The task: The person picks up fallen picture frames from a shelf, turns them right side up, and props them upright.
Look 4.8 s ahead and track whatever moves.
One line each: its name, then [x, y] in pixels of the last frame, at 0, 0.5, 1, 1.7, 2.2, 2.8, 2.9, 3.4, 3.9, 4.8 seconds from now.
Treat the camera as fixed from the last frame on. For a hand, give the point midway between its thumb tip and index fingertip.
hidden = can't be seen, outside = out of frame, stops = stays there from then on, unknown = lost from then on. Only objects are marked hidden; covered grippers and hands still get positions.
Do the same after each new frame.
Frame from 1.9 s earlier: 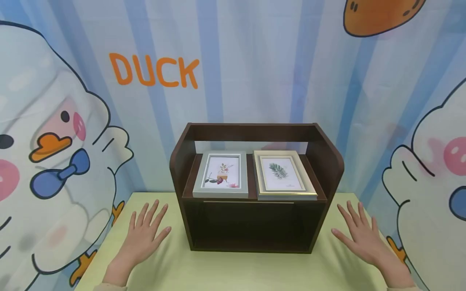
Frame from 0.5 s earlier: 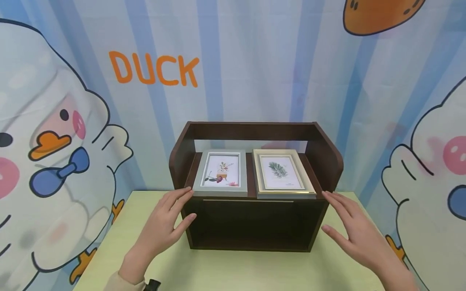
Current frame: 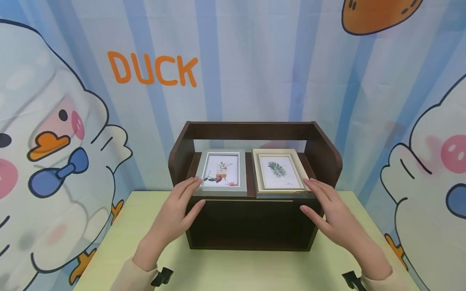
gray picture frame with flower print: [221, 171] [221, 171] [221, 171] [221, 171] [222, 171] [222, 167] [222, 166] [221, 160] [222, 157] [220, 153]
left hand: [205, 189] [212, 176] [212, 165] [205, 162] [203, 163] [202, 160] [202, 159] [201, 157] stops
right hand: [296, 191] [269, 178] [252, 161] [241, 170] [242, 170] [240, 162] [241, 161] [242, 157] [244, 153] [243, 152]

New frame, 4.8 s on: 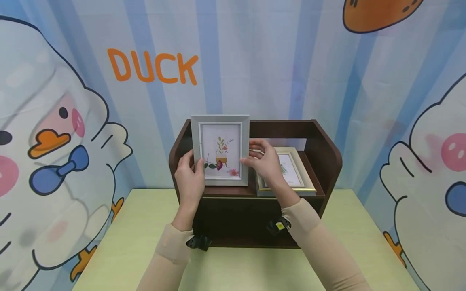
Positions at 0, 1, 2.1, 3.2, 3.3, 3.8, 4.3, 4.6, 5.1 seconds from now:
gray picture frame with flower print: [221, 151] [221, 151] [220, 146] [221, 146] [222, 146] [225, 146] [228, 148] stops
left hand: [201, 153] [202, 155] [206, 160] [214, 164] [215, 164] [220, 165] [226, 166] [229, 167] [231, 169]
right hand: [243, 150] [243, 148] [246, 134] [235, 124] [234, 123] [225, 124] [227, 127] stops

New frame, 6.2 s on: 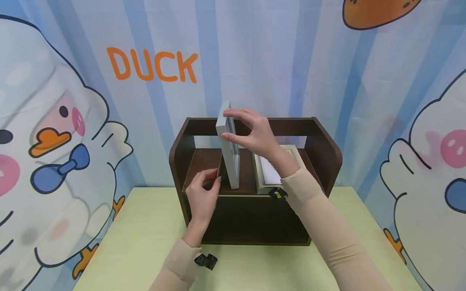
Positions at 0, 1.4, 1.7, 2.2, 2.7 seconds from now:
left hand: [220, 171] [201, 169] [204, 163] [214, 153] [221, 155]
right hand: [226, 127] [210, 130] [216, 125] [226, 126] [226, 133]

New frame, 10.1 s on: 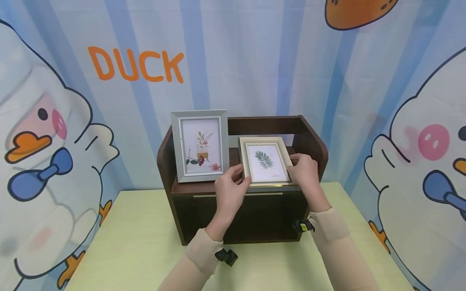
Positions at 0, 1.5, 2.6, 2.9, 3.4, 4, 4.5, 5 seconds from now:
gold picture frame with leaf print: [267, 162] [265, 150] [265, 145] [265, 145] stops
left hand: [246, 169] [240, 162] [238, 154] [238, 153] [238, 153] [239, 155] [242, 156] [246, 159]
right hand: [286, 159] [284, 150] [284, 147] [284, 146] [283, 146] [282, 145] [284, 142] [285, 132]

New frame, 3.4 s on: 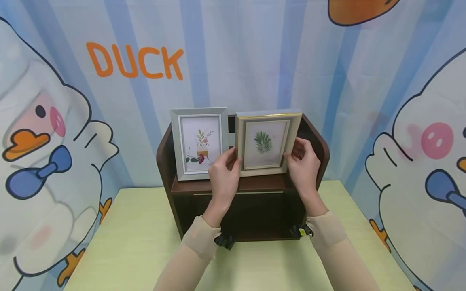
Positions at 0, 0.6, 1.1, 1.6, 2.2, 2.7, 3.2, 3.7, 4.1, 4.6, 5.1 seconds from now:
gold picture frame with leaf print: [266, 143] [266, 142] [265, 141] [265, 140] [266, 139] [268, 139] [269, 140] [271, 141] [274, 141] stops
left hand: [238, 152] [239, 153] [242, 155] [247, 157] [252, 159] [255, 159] [258, 160] [264, 162] [270, 164] [272, 166] [268, 167]
right hand: [283, 145] [283, 143] [285, 140] [286, 130] [285, 120] [276, 118] [266, 124] [269, 123] [273, 122] [278, 121] [276, 121]

